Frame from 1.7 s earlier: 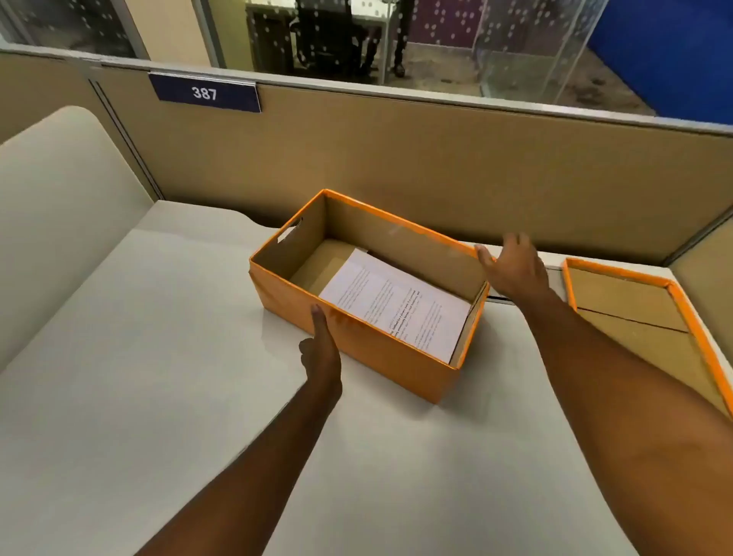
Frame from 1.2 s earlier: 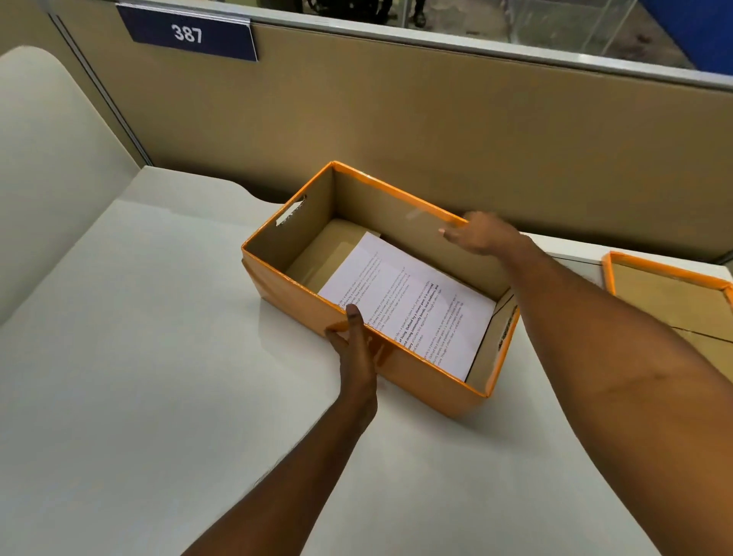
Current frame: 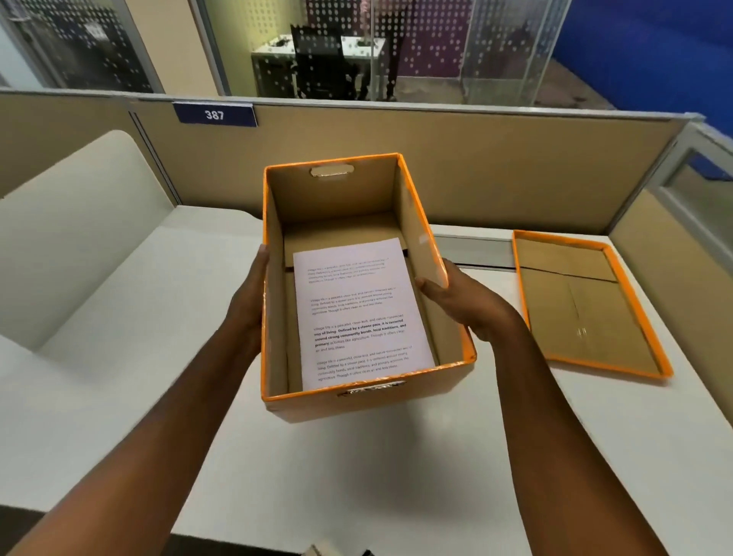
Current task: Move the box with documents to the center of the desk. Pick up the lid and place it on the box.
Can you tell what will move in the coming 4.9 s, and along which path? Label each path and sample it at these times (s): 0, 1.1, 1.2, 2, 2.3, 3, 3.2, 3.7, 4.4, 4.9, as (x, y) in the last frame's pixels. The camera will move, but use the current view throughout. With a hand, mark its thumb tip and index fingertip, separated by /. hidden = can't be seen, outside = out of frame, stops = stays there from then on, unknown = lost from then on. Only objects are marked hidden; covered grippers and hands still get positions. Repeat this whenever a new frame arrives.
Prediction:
orange cardboard box: (357, 287) (308, 392) (309, 394) (308, 384) (294, 480) stops
orange box lid: (584, 304) (584, 304) (584, 304) (584, 304) (584, 304) (584, 304) (584, 304) (565, 311) (535, 324) (509, 325)
left hand: (274, 250)/(306, 261) (249, 343)/(268, 353) (250, 344)/(269, 355) (251, 345)/(257, 350) (260, 334)/(245, 323) (502, 306)/(491, 331) (538, 314)/(510, 328) (537, 295)/(528, 313) (522, 299)/(513, 322) (485, 289)/(478, 312)
right hand: (416, 276)/(429, 260) (397, 382)/(400, 372) (396, 384)/(399, 376) (392, 379)/(399, 370) (399, 371)/(408, 368) (529, 352)/(538, 351) (568, 336)/(577, 334) (623, 312)/(652, 312) (626, 328)/(632, 341) (637, 340)/(608, 348)

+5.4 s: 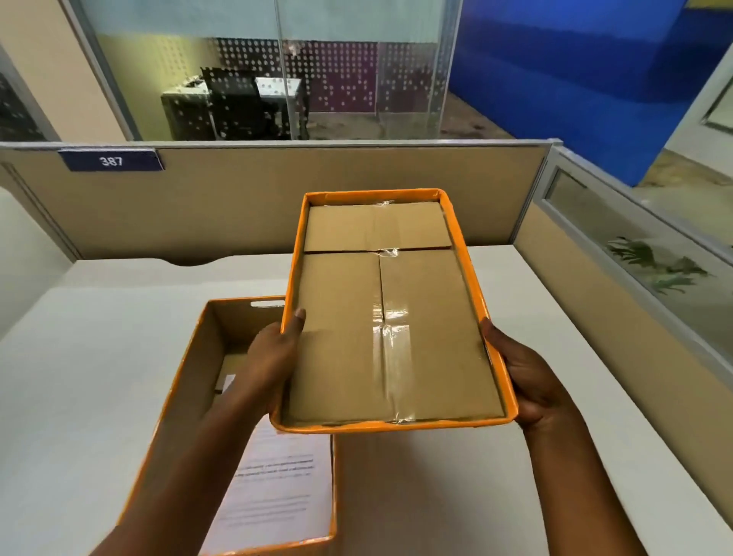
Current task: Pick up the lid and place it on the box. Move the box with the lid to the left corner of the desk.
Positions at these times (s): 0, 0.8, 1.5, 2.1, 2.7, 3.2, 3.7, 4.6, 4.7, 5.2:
orange box lid: (387, 312) (186, 253) (259, 352) (250, 386) (259, 399) (261, 405) (255, 418) (259, 423) stops
left hand: (291, 304)/(295, 330) (178, 254)/(203, 244) (156, 323)/(166, 311) (141, 366)/(152, 354) (154, 377)/(166, 365) (159, 388)/(170, 376) (156, 405)/(161, 386) (161, 417)/(167, 392) stops
right hand: (480, 321)/(447, 322) (51, 344)/(115, 294) (340, 333)/(356, 324) (296, 376)/(322, 363) (301, 387)/(330, 378) (307, 390)/(333, 379) (308, 410)/(329, 394) (310, 425)/(334, 405) stops

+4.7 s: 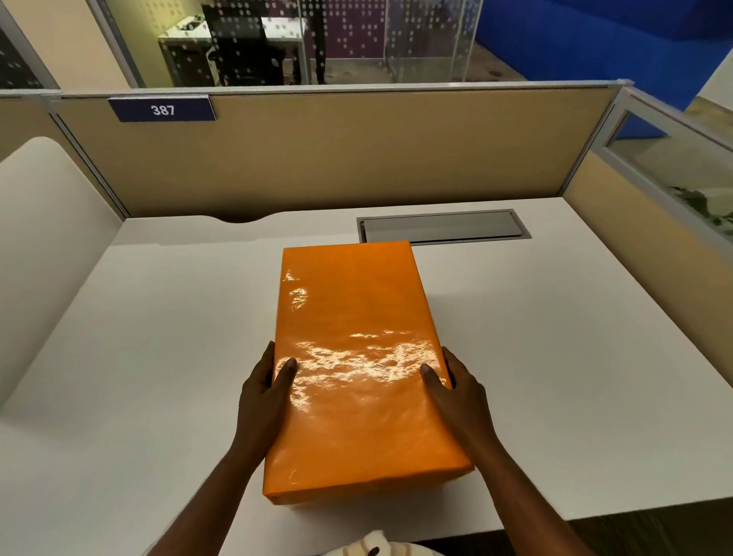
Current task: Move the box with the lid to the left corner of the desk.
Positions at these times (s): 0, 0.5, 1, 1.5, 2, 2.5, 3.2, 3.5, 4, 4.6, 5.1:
orange cardboard box: (369, 496) (369, 496) (369, 496) (369, 496) (369, 496) (369, 496) (358, 491) (372, 487) (313, 439) (135, 318) (95, 300)
orange box lid: (359, 367) (359, 367) (358, 365) (360, 366) (362, 364) (364, 361) (354, 364) (360, 360) (309, 325) (138, 228) (100, 220)
left hand: (289, 359)/(283, 338) (290, 358)/(281, 338) (292, 327)/(267, 304) (295, 294)/(277, 279) (295, 295)/(278, 279) (284, 294)/(275, 293) (264, 396)/(269, 373) (258, 426)/(276, 426) (205, 397)/(240, 395) (46, 291)/(63, 290) outside/(22, 276)
right hand: (426, 365)/(436, 347) (425, 364)/(435, 346) (412, 333)/(439, 304) (389, 290)/(413, 265) (387, 289)/(412, 264) (406, 280)/(434, 264) (447, 377)/(440, 359) (460, 406)/(450, 375) (407, 368)/(398, 344) (210, 262)/(229, 247) (158, 249)/(181, 237)

